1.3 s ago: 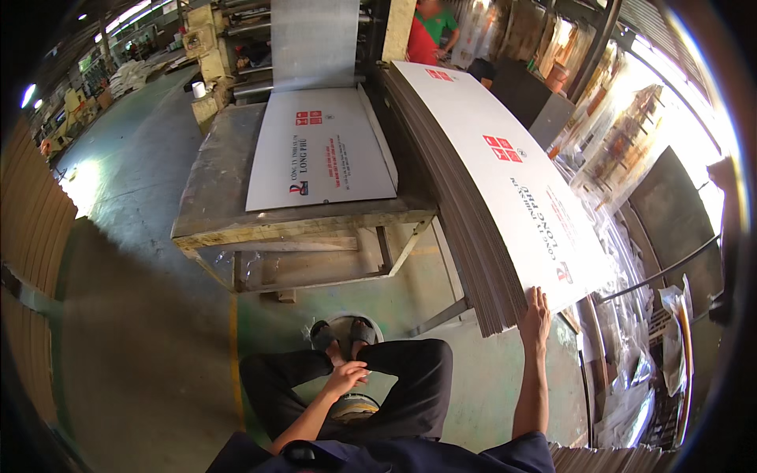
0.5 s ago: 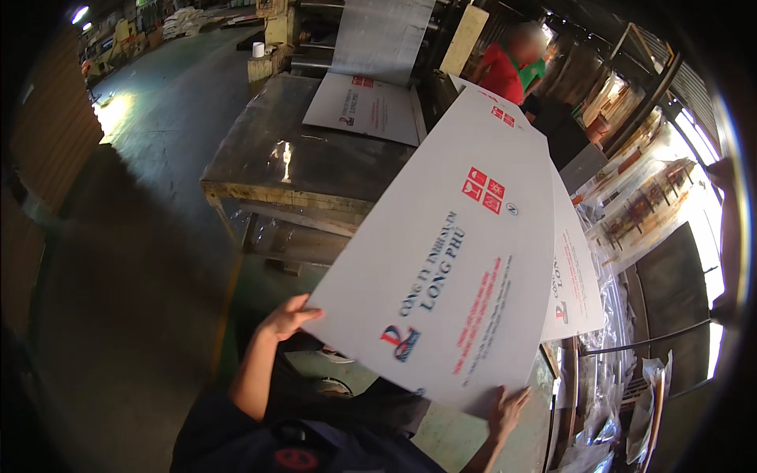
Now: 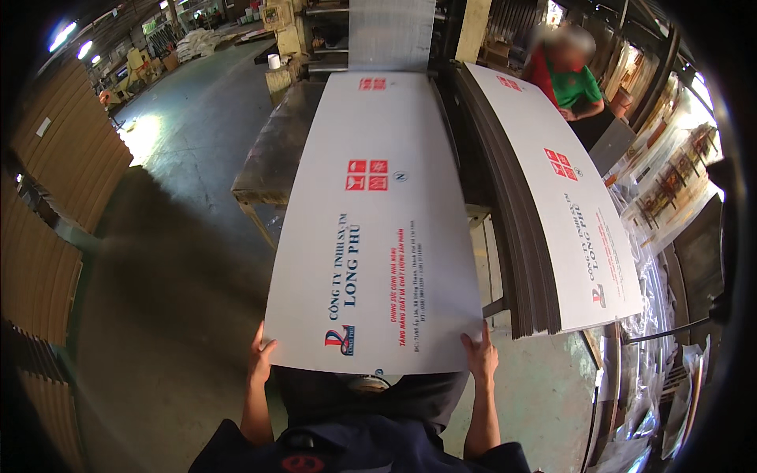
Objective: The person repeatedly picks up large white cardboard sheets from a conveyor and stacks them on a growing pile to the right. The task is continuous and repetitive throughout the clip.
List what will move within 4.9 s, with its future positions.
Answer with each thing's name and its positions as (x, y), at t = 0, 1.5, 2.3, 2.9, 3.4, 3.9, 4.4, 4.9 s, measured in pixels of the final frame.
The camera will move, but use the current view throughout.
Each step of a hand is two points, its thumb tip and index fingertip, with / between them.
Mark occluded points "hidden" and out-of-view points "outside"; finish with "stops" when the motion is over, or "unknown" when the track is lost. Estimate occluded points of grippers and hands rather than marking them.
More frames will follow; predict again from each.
white printed cardboard sheet: (374, 213) (393, 153) (386, 113) (386, 113) hidden hidden hidden hidden
white printed cardboard sheet: (568, 189) (568, 189) (561, 192) (470, 257) (375, 224) (378, 259) (382, 195) (386, 156)
left hand: (275, 345)/(266, 323) (285, 229)/(274, 232) (423, 332)/(430, 331) (326, 338)/(329, 334) (276, 332)/(267, 311) (272, 384)/(266, 361) (284, 310)/(277, 293) (293, 250)/(290, 242)
right hand: (465, 339)/(488, 323) (454, 233)/(472, 228) (520, 330)/(524, 305) (512, 406)/(529, 411) (462, 330)/(481, 312) (467, 392)/(485, 377) (468, 318)/(479, 309) (457, 258)/(469, 254)

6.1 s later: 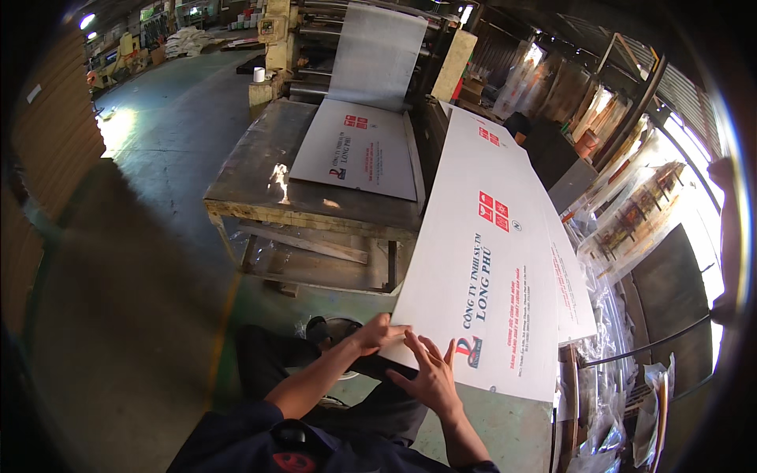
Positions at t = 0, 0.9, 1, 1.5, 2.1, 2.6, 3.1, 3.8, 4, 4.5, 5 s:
white printed cardboard sheet: (491, 248) (332, 244) (330, 252) (350, 256) (354, 198) (370, 137) stops
white printed cardboard sheet: (572, 284) (572, 284) (572, 284) (572, 284) (572, 284) (572, 284) (523, 217) (437, 283) (399, 275) (329, 256) (345, 275)
left hand: (412, 327)/(413, 327) (238, 355)/(227, 330) (236, 370)/(225, 344) (237, 382)/(228, 359) unknown
right hand: (401, 375)/(413, 338) (427, 355)/(437, 340) (428, 370)/(439, 354) (432, 397)/(444, 385) (425, 316)/(434, 308) (470, 244)/(477, 232) (500, 353)/(515, 336) (485, 421)/(500, 422) (456, 411)/(463, 420) (421, 372)/(434, 355) (427, 407)/(441, 393)

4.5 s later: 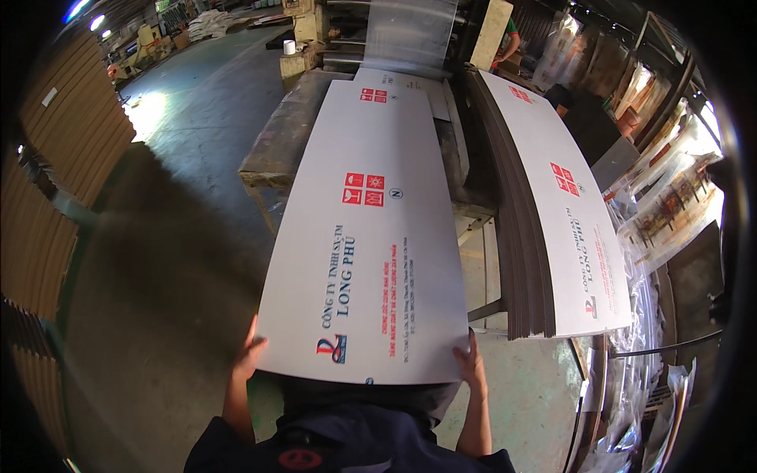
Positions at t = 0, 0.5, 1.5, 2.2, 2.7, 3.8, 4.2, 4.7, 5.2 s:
white printed cardboard sheet: (367, 227) (381, 246) (400, 142) (403, 108) (403, 108) (403, 108) (403, 108) hidden hidden
white printed cardboard sheet: (568, 203) (568, 203) (568, 203) (568, 203) (579, 205) (420, 211) (368, 217) (390, 173) (396, 144)
left hand: (266, 339)/(260, 318) (263, 365)/(257, 343) (294, 224)/(291, 219) (379, 344)/(381, 345) (348, 335)/(353, 333) (290, 322)/(289, 306) (250, 341)/(245, 324) (286, 276)/(279, 263) (293, 215)/(285, 211)
right hand: (455, 350)/(470, 332) (458, 387)/(474, 374) (459, 246)/(469, 243) (540, 326)/(564, 310) (568, 337)/(584, 323) (485, 362)/(488, 368) (453, 357)/(459, 362) (466, 289)/(469, 298) (459, 235)/(469, 239)

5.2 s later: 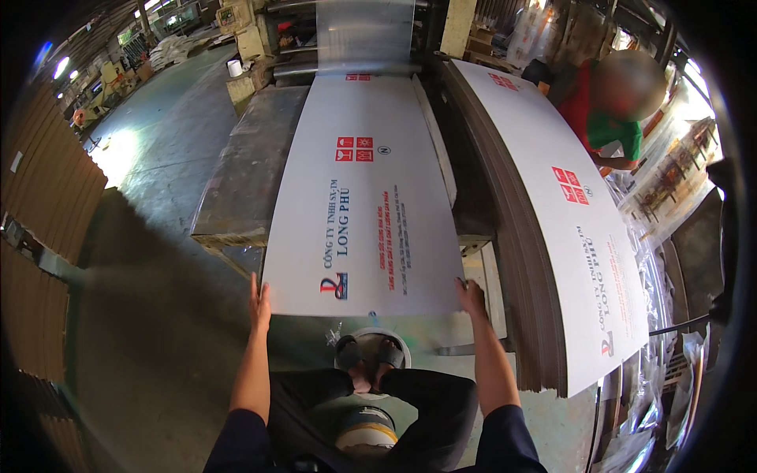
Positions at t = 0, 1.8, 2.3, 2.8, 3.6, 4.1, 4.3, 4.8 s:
white printed cardboard sheet: (363, 187) (364, 93) (364, 93) (364, 93) hidden hidden hidden hidden
white printed cardboard sheet: (575, 213) (401, 306) (355, 369) (367, 308) (392, 195) stops
left hand: (260, 288)/(253, 279) (274, 416)/(278, 410) (250, 445)/(249, 428) (264, 386)/(254, 365) (236, 303)/(239, 302) (357, 398)/(361, 391) (392, 415)/(398, 408) (367, 420)/(372, 412)
right hand: (454, 279)/(467, 278) (478, 429)/(506, 419) (459, 442)/(478, 423) (477, 379)/(487, 367) (522, 269)/(538, 248) (551, 377)/(576, 360) (559, 381)/(575, 363) (573, 389)/(582, 369)

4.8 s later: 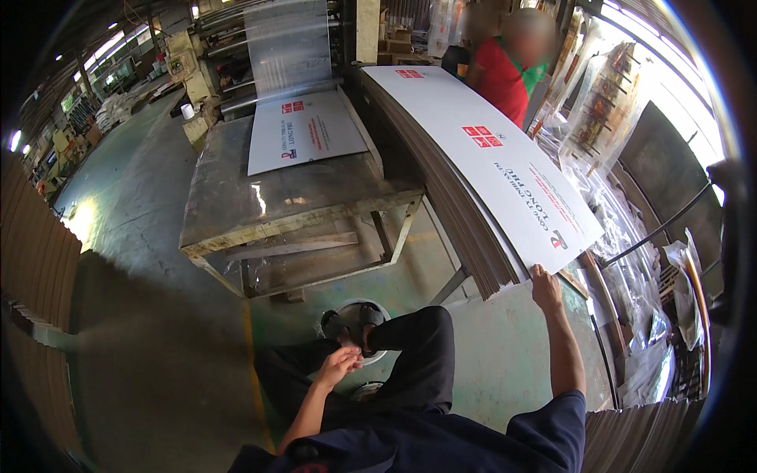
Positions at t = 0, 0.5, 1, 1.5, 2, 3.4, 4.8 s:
white printed cardboard sheet: (497, 160) (442, 193) (335, 230) (319, 244) (312, 187) (317, 138) (317, 138)
white printed cardboard sheet: hidden (494, 156) (494, 156) (494, 156) (494, 156) (501, 163) (296, 239)
left hand: (354, 356)/(358, 351) (371, 292)/(372, 281) (268, 374)/(259, 358) (262, 385)/(250, 368) (258, 295)/(248, 285) (329, 360)/(333, 354) (259, 393)/(246, 376)
right hand: (538, 287)/(537, 267) (494, 308)/(508, 284) (458, 323)/(468, 315) (446, 330)/(456, 316) (412, 247)/(419, 238) (533, 284)/(540, 261) (441, 320)/(451, 312)

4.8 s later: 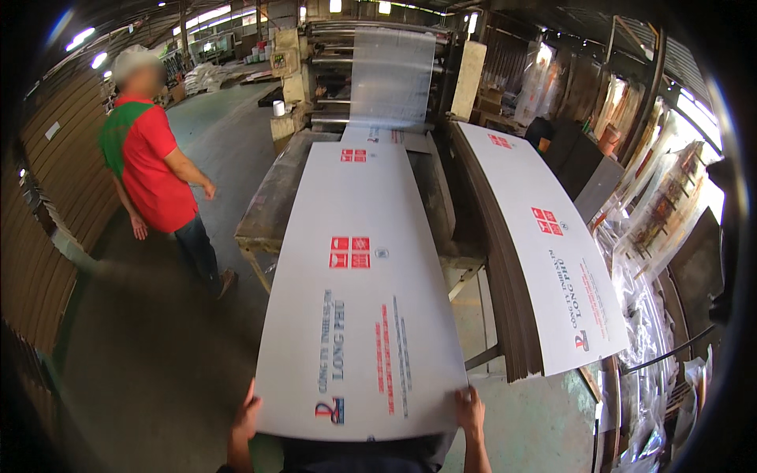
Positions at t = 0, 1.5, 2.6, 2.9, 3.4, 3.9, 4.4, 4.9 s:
white printed cardboard sheet: (357, 284) (376, 159) (376, 159) (376, 159) (376, 159) hidden hidden hidden
white printed cardboard sheet: (552, 242) (552, 242) (417, 300) (367, 267) (367, 281) (360, 291) (357, 297) (347, 324)
left hand: (260, 398)/(253, 379) (354, 391)/(356, 388) (280, 388)/(285, 377) (251, 380)/(248, 370) (237, 412)/(243, 402) (257, 383)/(264, 376) (271, 351)/(272, 345) (332, 434)/(335, 430)
right hand: (457, 391)/(469, 386) (539, 351)/(562, 344) (485, 431)/(491, 432) (461, 381)/(467, 380) (460, 429)/(471, 412) (450, 395)/(455, 386) (430, 355)/(437, 347) (526, 401)/(546, 392)

